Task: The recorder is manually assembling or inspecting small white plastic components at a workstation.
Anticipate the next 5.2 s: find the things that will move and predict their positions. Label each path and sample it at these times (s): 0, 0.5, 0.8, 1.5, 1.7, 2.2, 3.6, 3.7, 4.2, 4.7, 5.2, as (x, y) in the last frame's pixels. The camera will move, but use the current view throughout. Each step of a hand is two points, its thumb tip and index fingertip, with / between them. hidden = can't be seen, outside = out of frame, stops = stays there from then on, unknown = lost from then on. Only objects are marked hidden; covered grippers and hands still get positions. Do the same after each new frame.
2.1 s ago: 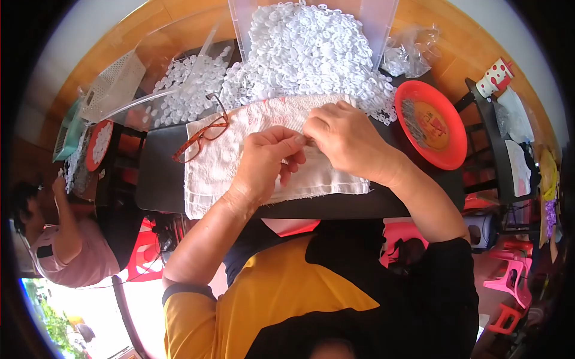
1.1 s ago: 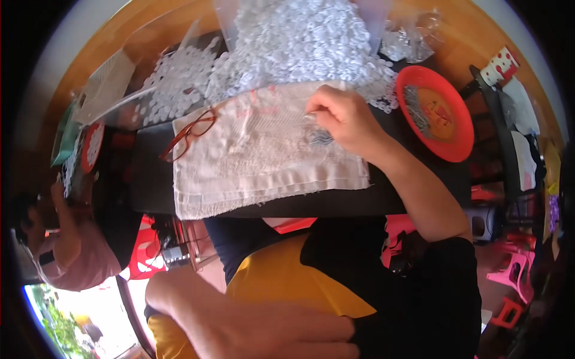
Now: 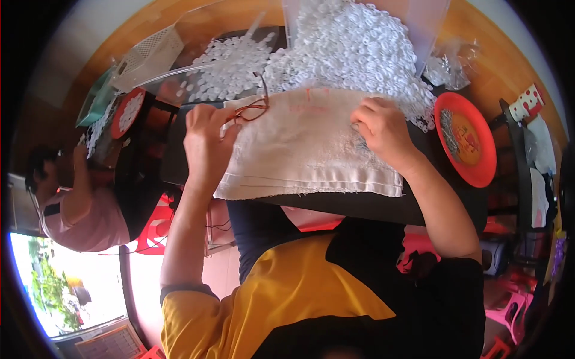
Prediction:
red-brown eyeglasses: (239, 115) (246, 113) (260, 129) (297, 261) (304, 293) (340, 291) hidden hidden hidden hidden hidden
left hand: (234, 127)/(233, 112) (234, 124)/(228, 118) (244, 129)/(239, 122) (240, 303)/(237, 269) (237, 349)/(233, 337) outside/(247, 357) outside outside (326, 329)/(351, 334) (307, 261)/(339, 245) (299, 166)/(302, 155)
right hand: (362, 120)/(360, 118) (344, 109)/(334, 97) (301, 96)/(294, 90) (430, 278)/(410, 227) outside/(436, 313) (465, 346)/(498, 304) (393, 288)/(415, 182) (402, 288)/(423, 196) (423, 238)/(436, 181) (447, 180)/(455, 152) (420, 128)/(418, 124)

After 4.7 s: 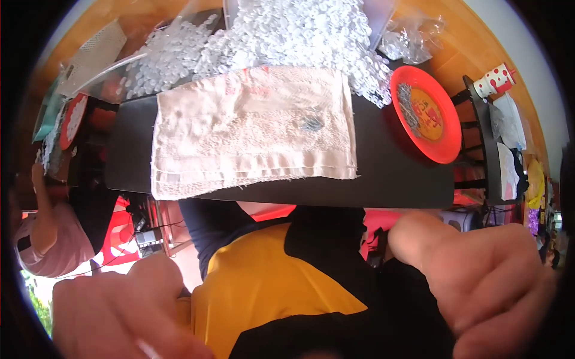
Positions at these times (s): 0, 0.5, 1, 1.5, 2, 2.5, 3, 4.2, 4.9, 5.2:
small white plastic ring piece: hidden hidden hidden hidden hidden hidden hidden (255, 87) (277, 71) (289, 69)
left hand: (219, 292)/(248, 277) (232, 154)/(234, 142) (234, 169)/(234, 158) (265, 95)/(270, 105) (276, 81)/(280, 92) (237, 56)/(236, 51) (237, 56)/(234, 54) (254, 88)/(248, 81) (273, 64)/(276, 65) (281, 65)/(288, 65)
right hand: (410, 160)/(419, 122) (369, 94)/(366, 89) (299, 98)/(297, 97) (287, 89)/(285, 87) (293, 91)/(292, 86) (295, 83)/(297, 80) (294, 84)/(297, 80) (295, 85)/(297, 81) (295, 73)/(296, 73) (298, 69)/(297, 69)

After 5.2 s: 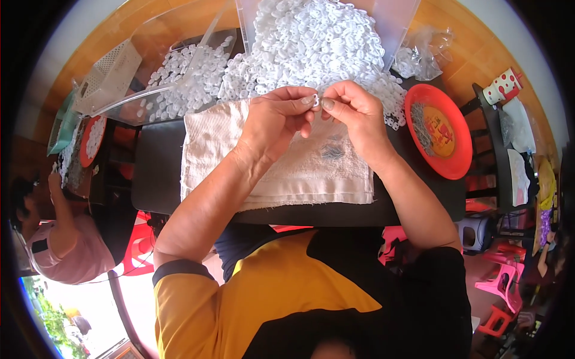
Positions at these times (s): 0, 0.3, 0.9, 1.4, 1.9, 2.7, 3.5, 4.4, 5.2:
left hand: (308, 97)/(314, 96) (309, 101)/(315, 97) (312, 102)/(316, 102) (311, 104)/(313, 103) (309, 103)/(310, 100) (312, 109)/(312, 105) (309, 104)/(311, 104) (306, 104)/(309, 108) (308, 106)/(309, 109)

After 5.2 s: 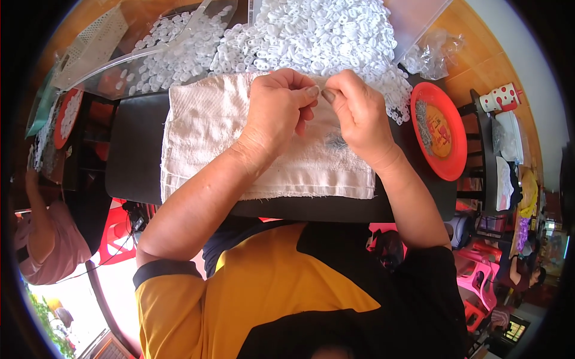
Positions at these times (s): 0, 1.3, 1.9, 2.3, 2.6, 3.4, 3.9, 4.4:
small white plastic cap piece: hidden hidden hidden hidden hidden (349, 94) (347, 93) (339, 80)
right hand: (333, 91)/(331, 89) (328, 88)/(331, 92) (327, 93)/(327, 95) (371, 67)/(368, 61) (362, 62)/(352, 54) (356, 94)/(355, 89) (353, 90)/(351, 87) (345, 79)/(337, 77)

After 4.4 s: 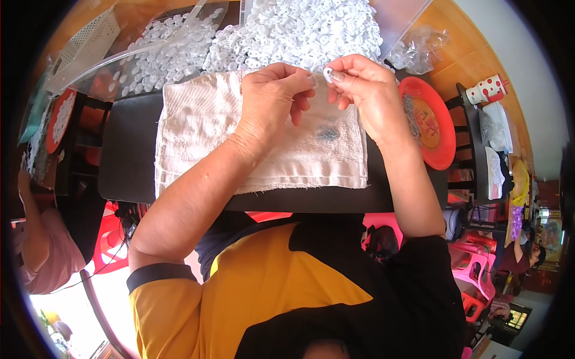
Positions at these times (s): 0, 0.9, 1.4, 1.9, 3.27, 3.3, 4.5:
small white plastic ring piece: (314, 80) (315, 83) (322, 79) (325, 91) (323, 90) (325, 87) (332, 93)
small white plastic cap piece: (329, 74) (319, 78) (327, 75) (329, 86) (323, 88) (326, 85) (333, 91)
left hand: (310, 79)/(309, 83) (311, 81)/(310, 84) (317, 81)/(317, 75) (331, 99)/(334, 77) (332, 98)/(322, 84) (332, 97)/(325, 81) (334, 105)/(334, 85)
right hand: (335, 73)/(327, 72) (326, 79)/(320, 76) (337, 75)/(325, 79) (340, 83)/(330, 94) (335, 86)/(327, 101) (337, 83)/(329, 99) (343, 82)/(336, 97)

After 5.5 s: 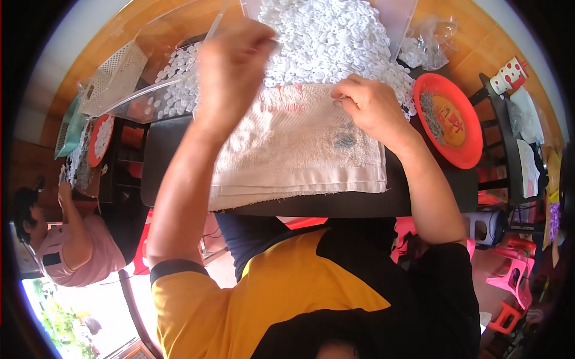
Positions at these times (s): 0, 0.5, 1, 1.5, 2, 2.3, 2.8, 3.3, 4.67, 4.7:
small white plastic ring piece: hidden hidden (309, 123) (333, 110) (335, 115) (333, 111) (332, 105) (291, 83) (324, 97) (323, 95)
left hand: (267, 43)/(267, 37) (301, 74)/(301, 73) (308, 122)/(307, 120) (329, 108)/(331, 110) (333, 112)/(332, 115) (329, 109)/(328, 111) (326, 104)/(327, 107) (289, 84)/(292, 83) (317, 95)/(322, 91) (317, 94)/(321, 90)
right hand: (346, 99)/(339, 97) (357, 117)/(351, 117) (349, 115)/(348, 111) (347, 111)/(337, 102) (349, 113)/(329, 92) (346, 112)/(343, 105) (342, 108)/(343, 102) (343, 95)/(343, 91) (332, 94)/(331, 93) (332, 94)/(330, 93)

